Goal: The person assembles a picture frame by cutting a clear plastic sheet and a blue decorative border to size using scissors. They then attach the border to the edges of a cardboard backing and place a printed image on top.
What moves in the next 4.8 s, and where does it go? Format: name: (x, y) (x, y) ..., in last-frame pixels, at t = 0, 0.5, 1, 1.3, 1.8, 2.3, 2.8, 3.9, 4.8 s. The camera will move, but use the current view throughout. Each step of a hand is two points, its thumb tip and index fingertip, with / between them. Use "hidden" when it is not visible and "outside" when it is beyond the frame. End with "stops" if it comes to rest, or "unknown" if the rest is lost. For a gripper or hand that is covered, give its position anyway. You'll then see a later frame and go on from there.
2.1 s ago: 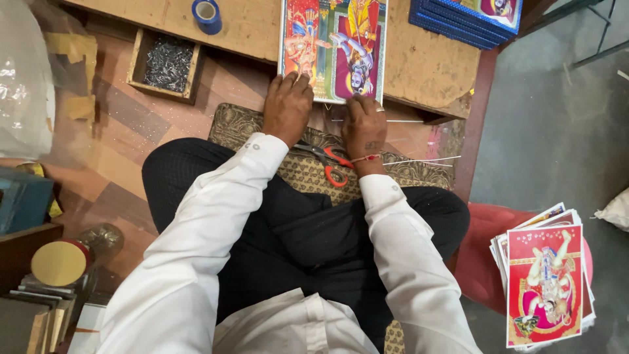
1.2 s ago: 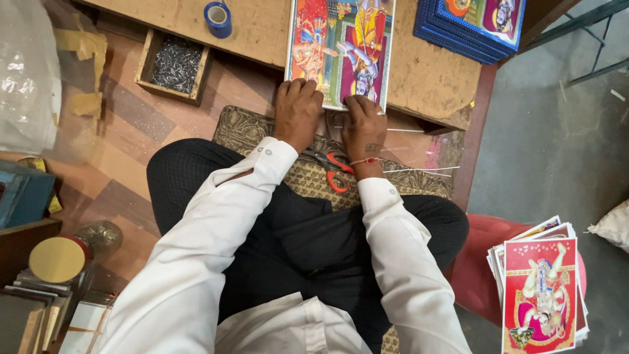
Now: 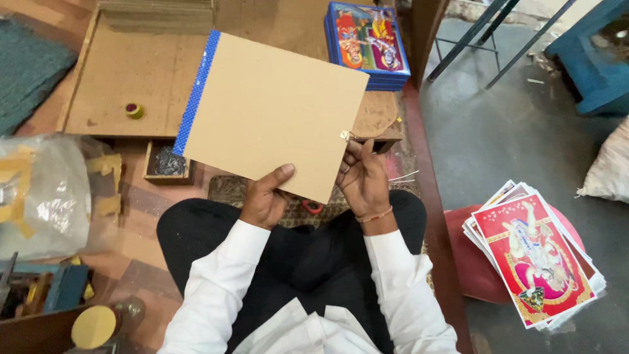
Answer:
deity picture board with cardboard backing: (272, 115) (236, 108) (196, 89) (207, 88) (190, 87) (158, 76) (164, 70) (212, 92) (235, 110)
orange-handled scissors: (311, 205) (311, 205) (294, 191) (296, 195) (300, 199) (306, 206) (305, 206) (318, 200) (342, 181)
left hand: (290, 167)/(289, 149) (264, 172)/(257, 147) (237, 157)/(228, 132) (225, 151)/(222, 127) (211, 132)/(211, 113) (223, 145)/(211, 116) (228, 148)/(211, 118) (254, 168)/(248, 136) (270, 189)/(264, 158)
right hand: (369, 143)/(339, 144) (347, 144)/(327, 146) (298, 197)/(300, 187) (306, 204)/(308, 202) (299, 207)/(305, 196) (305, 245)/(287, 197) (296, 246)/(291, 197) (308, 219)/(301, 170) (332, 206)/(321, 156)

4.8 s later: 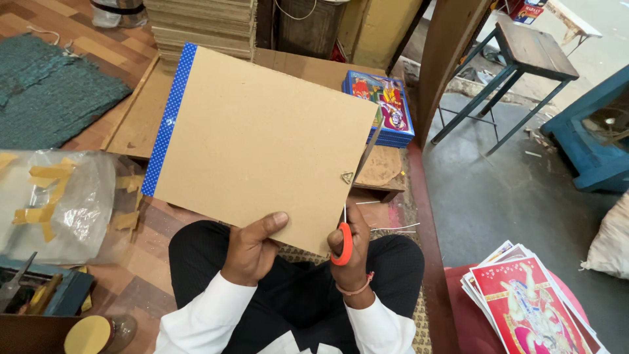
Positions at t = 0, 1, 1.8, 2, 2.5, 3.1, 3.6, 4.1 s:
deity picture board with cardboard backing: (260, 146) (257, 147) (269, 165) (259, 165) (252, 153) (299, 131) (298, 153) (298, 153)
orange-handled scissors: (346, 214) (340, 212) (348, 210) (357, 197) (300, 253) (299, 244) stops
left hand: (281, 216)/(279, 189) (274, 214)/(273, 184) (275, 230)/(273, 198) (267, 225)/(266, 195) (253, 205)/(256, 179) (292, 177)/(281, 148) (266, 194)/(267, 191) (268, 194)/(269, 193)
right hand: (335, 234)/(329, 192) (327, 230)/(323, 191) (333, 226)/(330, 198) (340, 209)/(338, 199) (298, 249)/(297, 237) (312, 190)/(311, 186) (309, 192)/(313, 194) (334, 193)/(336, 185)

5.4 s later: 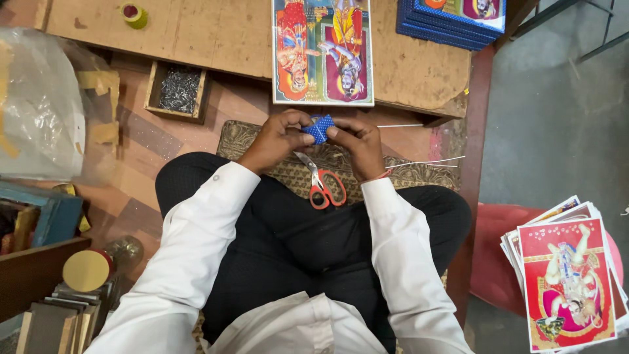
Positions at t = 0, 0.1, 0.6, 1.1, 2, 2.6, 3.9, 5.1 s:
roll of blue dotted tape: (317, 129) (317, 130) (316, 130) (254, 119) (255, 111) (255, 111) (262, 108) hidden
left hand: (310, 138)/(311, 128) (311, 139)/(312, 128) (322, 144)/(307, 138) (274, 125)/(251, 118) (273, 115)/(264, 110) (274, 114)/(266, 112) (279, 109)/(270, 111) (281, 110)/(279, 109)
right hand: (333, 131)/(329, 122) (333, 129)/(332, 125) (333, 127)/(336, 128) (372, 117)/(372, 123) (375, 115)/(375, 121) (375, 113)/(373, 119) (379, 111)/(380, 111) (380, 107)/(390, 102)

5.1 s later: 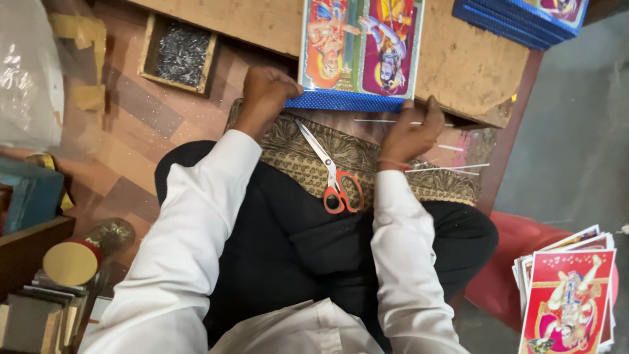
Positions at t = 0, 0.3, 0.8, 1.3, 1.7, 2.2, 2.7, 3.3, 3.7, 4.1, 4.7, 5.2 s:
deity picture board with cardboard backing: (361, 39) (361, 39) (361, 39) (361, 39) (361, 39) (361, 39) (361, 39) (361, 39) (361, 39) (371, 26) (495, 112) (439, 148)
orange-handled scissors: (333, 174) (333, 174) (333, 174) (333, 170) (326, 193) (310, 172) (310, 168) (308, 171) (328, 175) (322, 164) (333, 194) (333, 194)
roll of blue dotted tape: hidden hidden hidden hidden hidden hidden hidden hidden (246, 6) (233, 10) stops
left hand: (299, 89)/(296, 88) (301, 88)/(299, 87) (310, 86)/(310, 86) (309, 90)/(321, 75) (306, 89)/(320, 71) (307, 92)/(320, 72) (309, 91)/(320, 71) (301, 93)/(315, 71) (246, 7)/outside (322, 59)/(314, 70) (408, 166)/(410, 162) (367, 100)/(355, 62)
right hand: (412, 100)/(423, 95) (319, 119)/(313, 84) (392, 122)/(412, 92) (330, 191)/(346, 167) (338, 186)/(316, 192) (311, 175)/(300, 165) (306, 176)/(302, 160) (301, 186)/(302, 165) (329, 200)/(333, 174) (315, 169)/(324, 151) (435, 151)/(423, 147) (468, 136)/(482, 118)

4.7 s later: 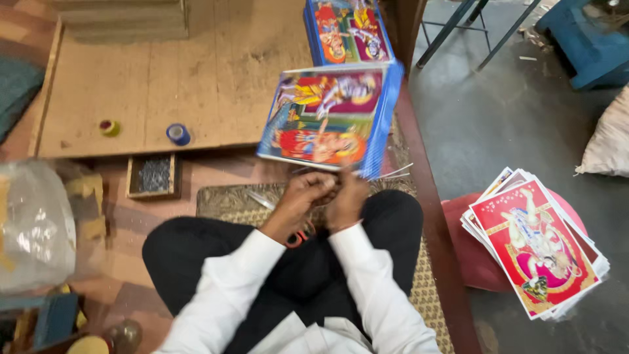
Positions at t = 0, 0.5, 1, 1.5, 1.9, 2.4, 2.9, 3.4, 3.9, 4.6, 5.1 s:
deity picture board with cardboard backing: (329, 116) (313, 148) (309, 160) (308, 169) (307, 174) (312, 178) (307, 180) (299, 178) (289, 185) (299, 184) (289, 187)
left hand: (332, 181)/(336, 180) (280, 150)/(263, 133) (276, 140)/(273, 136) (270, 139)/(266, 150) (277, 144)/(272, 153) (275, 147)/(271, 156) (277, 149)/(273, 161) (276, 147)/(269, 131) (277, 154)/(274, 161) (279, 157)/(273, 169) (277, 157)/(269, 175)
right hand: (344, 163)/(337, 165) (354, 143)/(356, 129) (360, 137)/(360, 131) (362, 137)/(364, 141) (371, 141)/(368, 138) (290, 173)/(277, 161) (362, 166)/(351, 159) (329, 169)/(322, 157) (320, 168)/(324, 149) (325, 162)/(321, 150) (317, 177)/(309, 168)

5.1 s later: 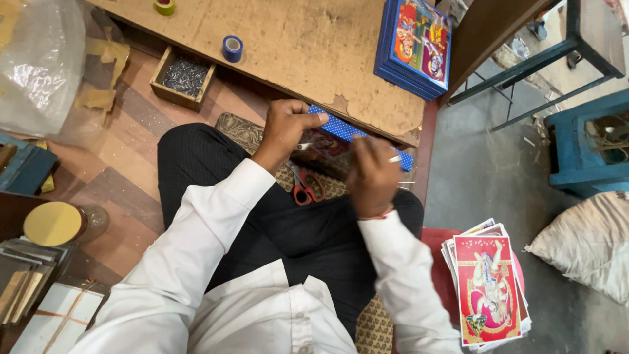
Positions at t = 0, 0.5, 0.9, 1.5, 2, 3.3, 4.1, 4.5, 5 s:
deity picture board with cardboard backing: (342, 145) (350, 153) (348, 147) (350, 134) (349, 136) (357, 159) (340, 159) (335, 167) (335, 167)
left hand: (324, 116)/(311, 128) (316, 120)/(310, 131) (252, 76)/(248, 75) (186, 89)/(181, 86) (217, 61)/(217, 58) (360, 162)/(354, 164) (318, 144)/(317, 146) (315, 152)/(312, 154) (316, 153)/(312, 154)
right hand: (358, 150)/(357, 138) (387, 170)/(386, 162) (384, 165)/(391, 156) (384, 150)/(395, 138) (380, 152)/(392, 141) (362, 172)/(367, 170) (372, 173)/(376, 169) (369, 181)/(372, 177) (370, 183)/(369, 176)

